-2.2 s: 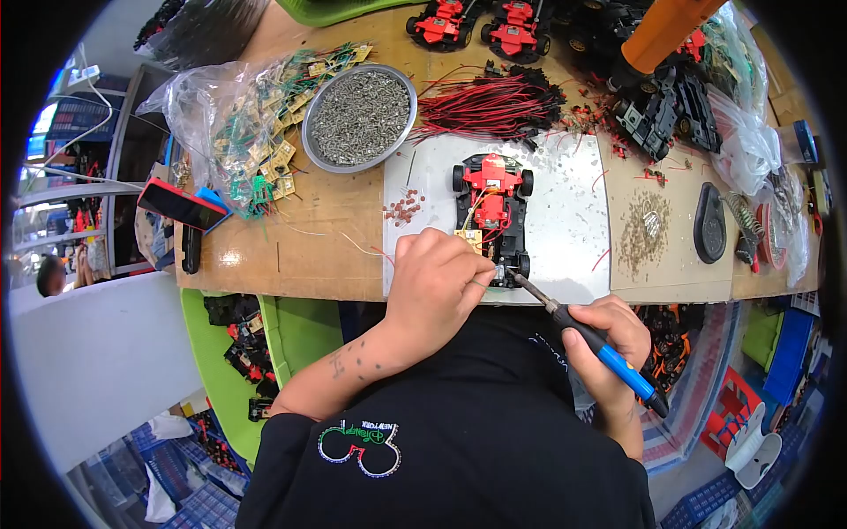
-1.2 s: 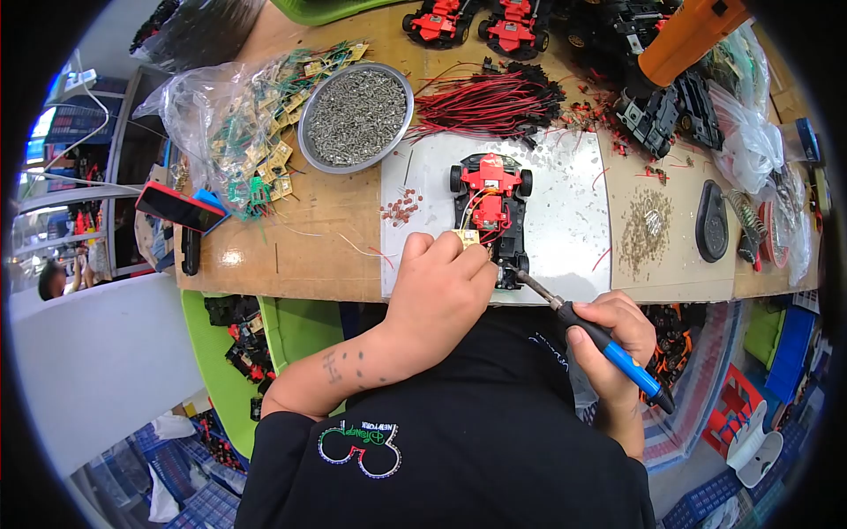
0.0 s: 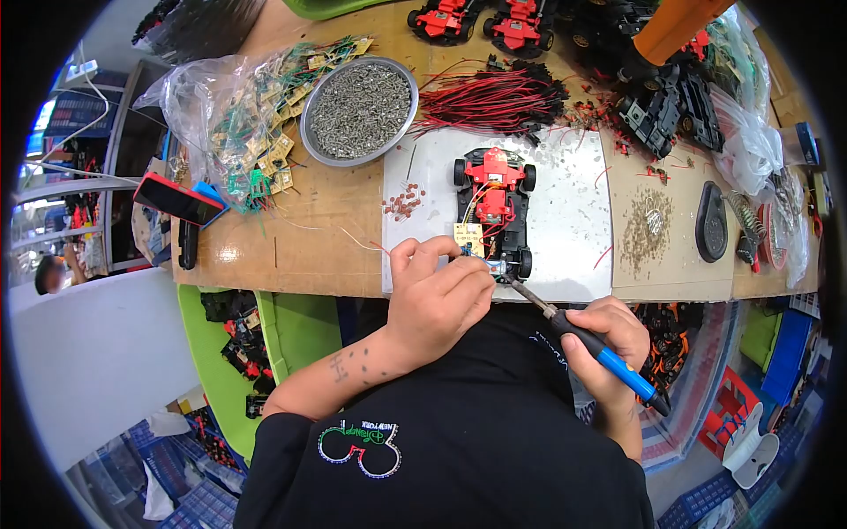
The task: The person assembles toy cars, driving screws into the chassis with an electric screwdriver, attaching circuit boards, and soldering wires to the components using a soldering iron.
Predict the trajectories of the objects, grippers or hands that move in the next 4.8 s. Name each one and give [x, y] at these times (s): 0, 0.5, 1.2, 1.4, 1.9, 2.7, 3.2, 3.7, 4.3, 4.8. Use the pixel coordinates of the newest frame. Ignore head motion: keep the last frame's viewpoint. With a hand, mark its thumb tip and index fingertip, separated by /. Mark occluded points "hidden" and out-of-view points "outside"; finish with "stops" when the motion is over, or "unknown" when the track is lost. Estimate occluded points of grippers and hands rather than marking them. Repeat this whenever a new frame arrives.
blue and black soldering iron: [586, 337] [585, 336] [584, 333] [589, 331] [563, 277] [549, 253] [542, 241] [548, 251] [530, 246] [558, 264]
red and black toy car chassis: [494, 209] [494, 209] [494, 209] [494, 209] [494, 209] [490, 201] [484, 186] stops
thin silver solder wire: [364, 245] [365, 244] [365, 244] [365, 244] [364, 243] [317, 229] [289, 223] [293, 226] [345, 244] [362, 247]
tiny brown disc capacitor: hidden hidden hidden hidden hidden hidden hidden [388, 201] [481, 242] [491, 253]
left hand: [484, 287]/[484, 280] [483, 285]/[482, 279] [481, 284]/[482, 281] [481, 282]/[481, 281] [480, 281]/[482, 275] [413, 223]/[412, 214] [378, 210]/[373, 204] [384, 208]/[383, 206] [470, 250]/[463, 240] [483, 261]/[479, 254]

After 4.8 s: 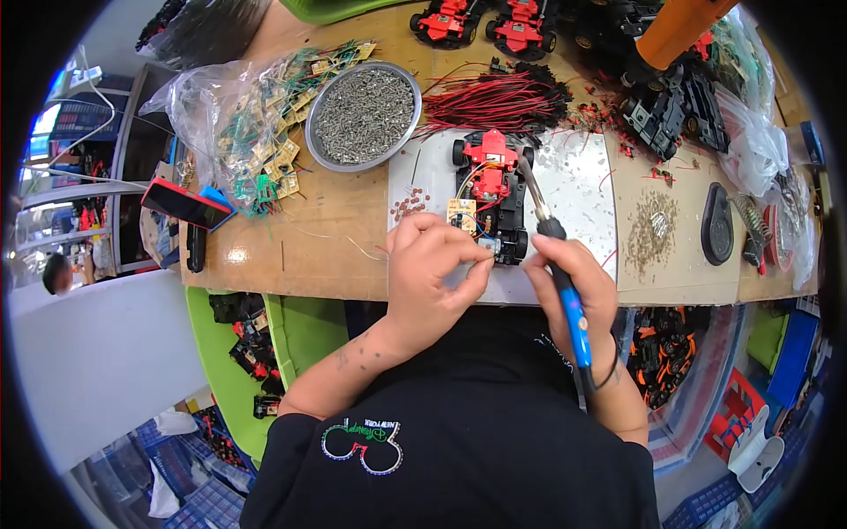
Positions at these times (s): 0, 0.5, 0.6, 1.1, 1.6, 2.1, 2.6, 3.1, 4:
blue and black soldering iron: [560, 270] [576, 329] [574, 328] [569, 330] [578, 322] [578, 313] hidden hidden [578, 307]
right hand: [525, 271]/[532, 236] [554, 329]/[567, 303] [552, 330]/[563, 305] [547, 327]/[560, 304] [554, 319]/[566, 297] [554, 313]/[569, 287] unknown

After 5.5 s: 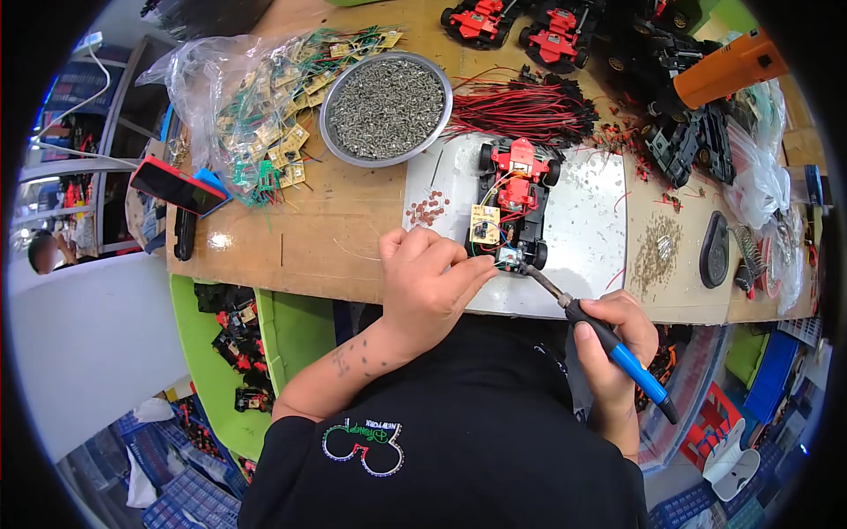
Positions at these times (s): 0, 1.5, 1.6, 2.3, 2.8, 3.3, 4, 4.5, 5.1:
thin silver solder wire: [363, 257] [383, 248] stops
left hand: [486, 274]/[485, 264] [487, 281]/[502, 268] [488, 280]/[502, 270] [492, 280]/[500, 271] [492, 278]/[496, 273] [503, 281]/[501, 276] [502, 277]/[497, 274] [504, 275]/[496, 272] [496, 277]/[493, 272]
right hand: [576, 324]/[585, 307] [561, 316]/[569, 299] [562, 317]/[571, 299] [579, 322]/[588, 304] [581, 325]/[591, 307] [583, 334]/[594, 316] [571, 340]/[583, 320] unknown

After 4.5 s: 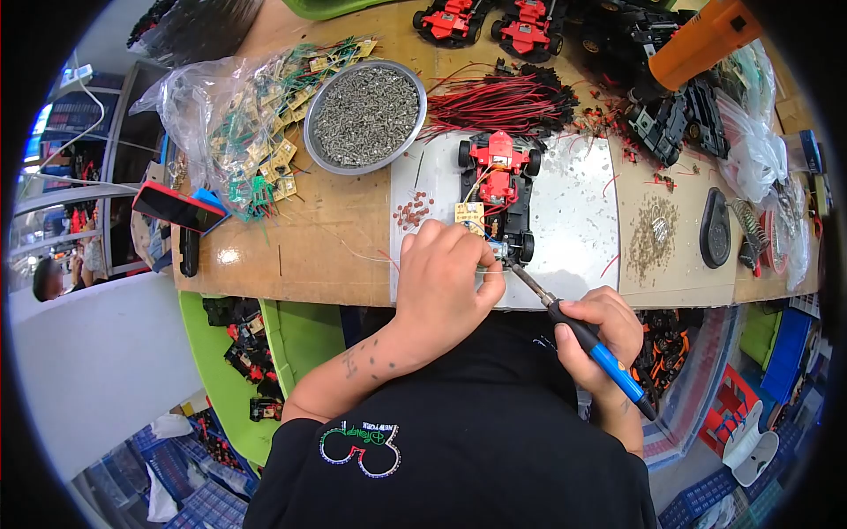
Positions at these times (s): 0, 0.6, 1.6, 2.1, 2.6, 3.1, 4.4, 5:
blue and black soldering iron: [585, 331] [588, 327] [663, 317] [679, 298] [618, 330] [580, 331] [592, 330] [652, 317]
thin silver solder wire: [371, 258] [371, 256] [381, 261] [380, 259] [376, 256] [375, 256] [375, 255] [490, 259]

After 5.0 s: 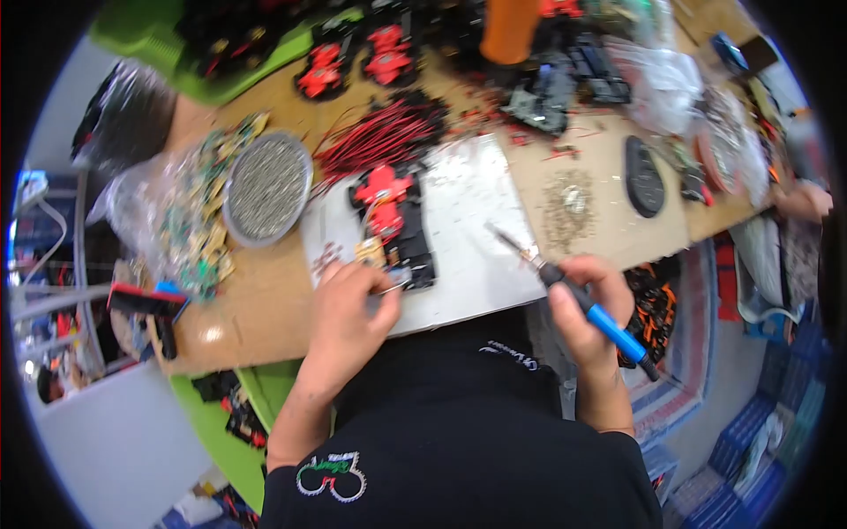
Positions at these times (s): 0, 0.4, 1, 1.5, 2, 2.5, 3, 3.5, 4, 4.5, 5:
blue and black soldering iron: [573, 292] [729, 267] [710, 214] stops
thin silver solder wire: [394, 286] [395, 287] [363, 361] [378, 340] [338, 352] [299, 363] [301, 369] [309, 361] [308, 359] [294, 331] hidden
white visor with black strap: hidden hidden [570, 450] [561, 432] [528, 463] [528, 464] [530, 459] [524, 493] [529, 466] [522, 497] hidden
left hand: [390, 293]/[382, 292] [388, 297]/[381, 297] [363, 325]/[371, 327] [369, 326]/[378, 326] [338, 322]/[341, 323] [306, 334]/[307, 341] [311, 343]/[310, 349] [321, 336]/[324, 342] [316, 335]/[316, 338] [301, 309]/[295, 308] [310, 313]/[301, 281]
right hand: [560, 289]/[572, 267] [726, 242]/[735, 239] [568, 433]/[561, 404] [534, 479]/[543, 446] [517, 472]/[546, 438] [557, 441]/[547, 438] [543, 410]/[532, 407] [543, 465]/[546, 467] [505, 486]/[515, 481] [495, 434]/[503, 429] [512, 361]/[521, 354]

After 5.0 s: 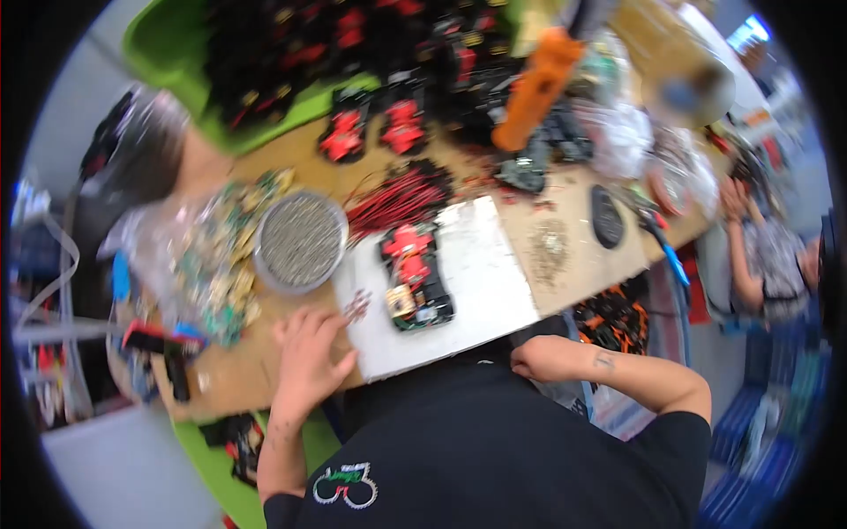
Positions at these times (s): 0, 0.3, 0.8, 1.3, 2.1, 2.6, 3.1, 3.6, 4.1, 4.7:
small tan circuit board: [400, 300] [400, 300] [401, 302] [408, 294] [418, 280] stops
orange electric screwdriver: [536, 90] [536, 90] [536, 90] [536, 90] [536, 90] [536, 90] [536, 90] [536, 90] [536, 90] [495, 162]
left hand: [350, 350]/[344, 322] [379, 330]/[374, 298] [396, 322]/[402, 300] [403, 317]/[402, 290] [405, 298]/[411, 276] [355, 276]/[353, 262] [321, 250]/[315, 245] [360, 264]/[356, 259] [417, 290]/[413, 281] [420, 288]/[412, 281]
right hand: [516, 375]/[521, 370] [464, 332]/[469, 330] [433, 283]/[418, 272] [444, 289]/[436, 283] [449, 290]/[437, 279] [426, 296]/[422, 261] [425, 296]/[422, 261] [425, 297]/[422, 263] [437, 278]/[435, 243] [446, 194]/[428, 146]

